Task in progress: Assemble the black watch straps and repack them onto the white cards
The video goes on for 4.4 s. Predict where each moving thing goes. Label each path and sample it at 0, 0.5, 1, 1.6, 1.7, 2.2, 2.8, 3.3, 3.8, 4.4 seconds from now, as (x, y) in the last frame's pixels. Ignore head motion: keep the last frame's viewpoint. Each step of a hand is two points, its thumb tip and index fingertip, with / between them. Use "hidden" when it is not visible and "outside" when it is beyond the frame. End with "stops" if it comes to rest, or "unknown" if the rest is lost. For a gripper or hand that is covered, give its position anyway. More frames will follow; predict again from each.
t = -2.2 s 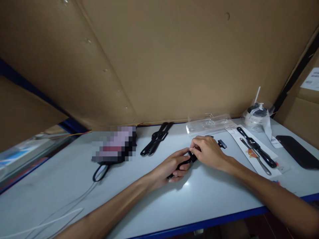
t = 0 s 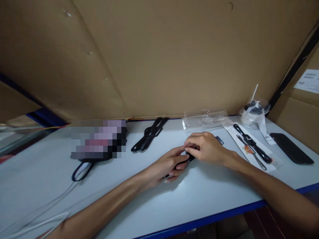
black strap-shaped tool: (189, 156) (190, 153) (183, 146) (183, 145) (183, 145) (187, 153) stops
left hand: (191, 156)/(195, 152) (192, 155)/(195, 148) (185, 148)/(188, 140) (185, 147)/(187, 139) (184, 147)/(187, 139) (190, 154)/(195, 148) (189, 154)/(195, 148) (189, 154)/(194, 150) stops
right hand: (187, 146)/(186, 150) (191, 141)/(186, 144) (188, 151)/(188, 144) (188, 152)/(188, 142) (190, 149)/(190, 142) (189, 146)/(185, 147) (190, 148)/(190, 150) (185, 145)/(191, 154) (185, 147)/(191, 156) (186, 146)/(194, 156)

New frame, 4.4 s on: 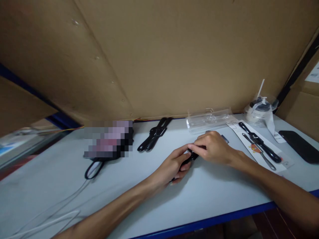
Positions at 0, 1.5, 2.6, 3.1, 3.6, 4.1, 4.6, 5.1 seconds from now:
black strap-shaped tool: (192, 153) (184, 140) (186, 141) (188, 143) stops
left hand: (193, 153)/(198, 150) (185, 144)/(183, 133) (187, 145)/(184, 133) (189, 146)/(188, 135) (191, 148)/(190, 137) stops
right hand: (190, 145)/(199, 155) (193, 141)/(191, 145) (189, 148)/(191, 150) (195, 137)/(190, 138) (197, 143)/(190, 146) (196, 143)/(187, 145) (194, 149)/(190, 153) (201, 137)/(188, 135)

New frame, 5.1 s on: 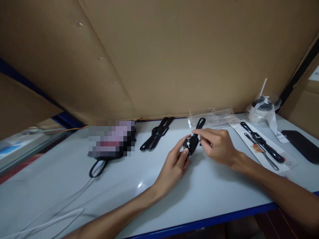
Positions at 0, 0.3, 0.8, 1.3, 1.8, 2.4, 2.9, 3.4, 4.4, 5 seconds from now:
black strap-shaped tool: (191, 143) (192, 145) (191, 145) (189, 145) (188, 144) (216, 128) (247, 131) stops
black strap-shaped tool: (161, 131) (161, 131) (161, 131) (161, 131) (161, 131) (161, 131) (161, 131) (161, 131) (167, 129) (180, 134)
left hand: (192, 146)/(192, 137) (193, 147)/(192, 137) (193, 148)/(192, 138) (193, 148)/(192, 139) (191, 145)/(191, 139) (193, 144)/(189, 131) (199, 150)/(189, 162) (198, 160)/(185, 173) (167, 132)/(162, 134) (185, 132)/(180, 140)
right hand: (203, 137)/(191, 134) (200, 141)/(187, 141) (200, 144)/(193, 148) (197, 147)/(191, 151) (196, 148)/(188, 147) (214, 108)/(213, 119) (244, 120)/(244, 120) (241, 121)/(242, 121) (218, 133)/(220, 129) (216, 140)/(216, 131)

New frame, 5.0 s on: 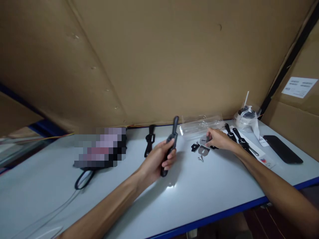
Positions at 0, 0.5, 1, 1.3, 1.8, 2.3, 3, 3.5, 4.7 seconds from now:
black strap-shaped tool: (171, 142) (180, 147) (181, 146) (181, 145) (181, 146) (184, 148) stops
slotted metal plate: (203, 141) (204, 136) (190, 148) (190, 149) (189, 148) (186, 148) (185, 148) stops
left hand: (177, 139)/(171, 147) (181, 145)/(181, 152) (179, 144)/(182, 155) (180, 144)/(182, 155) (180, 145)/(181, 152) (183, 146)/(185, 154) (187, 148)/(188, 157) (183, 148)/(182, 159) (183, 148)/(180, 158)
right hand: (206, 146)/(206, 137) (205, 139)/(209, 140) (190, 148)/(195, 152) (189, 148)/(195, 152) (188, 147)/(196, 151) (188, 149)/(193, 153) (190, 148)/(192, 150) (196, 138)/(195, 142) (213, 147)/(215, 144)

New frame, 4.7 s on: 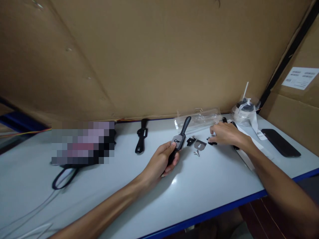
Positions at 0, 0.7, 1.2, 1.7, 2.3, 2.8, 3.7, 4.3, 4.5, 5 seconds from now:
black strap-shaped tool: (178, 141) (178, 142) (182, 143) (184, 145) (184, 145) (183, 145) (178, 142) (184, 147) (183, 151) (180, 152)
small black clamp piece: (212, 141) (212, 143) (185, 141) (184, 145) (183, 145) (183, 145) (178, 142) (183, 147) hidden hidden
small silver screw: (197, 153) (197, 153) hidden hidden hidden hidden (195, 154) (182, 144) (180, 146) (179, 144)
left hand: (178, 142)/(175, 152) (179, 141)/(175, 152) (181, 143)/(183, 152) (186, 146)/(187, 154) (186, 146)/(187, 153) (186, 146)/(186, 152) (180, 142)/(175, 150) (187, 147)/(182, 154) (186, 148)/(183, 154) (183, 151)/(180, 152)
right hand: (211, 140)/(213, 138) (209, 145)/(214, 143) (187, 138)/(193, 141) (183, 142)/(188, 144) (182, 140)/(187, 146) (182, 140)/(187, 146) (196, 154)/(197, 155) (182, 141)/(186, 144) (181, 142)/(183, 148) (181, 144)/(181, 147)

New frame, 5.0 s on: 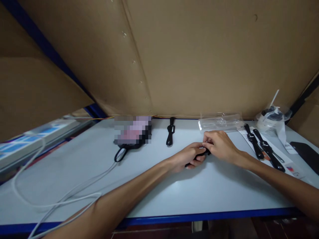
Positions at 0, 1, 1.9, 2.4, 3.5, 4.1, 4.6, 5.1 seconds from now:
black strap-shaped tool: (204, 151) (207, 153) (208, 152) (208, 151) (210, 152) (211, 153) stops
small silver screw: (203, 144) (205, 148) (207, 148) (207, 147) (208, 148) stops
right hand: (205, 144)/(205, 147) (208, 145)/(205, 152) (210, 144)/(211, 148) (209, 143)/(206, 144) (211, 150)/(205, 145) (208, 143)/(218, 153) (209, 142)/(218, 153) (208, 145)/(204, 144)

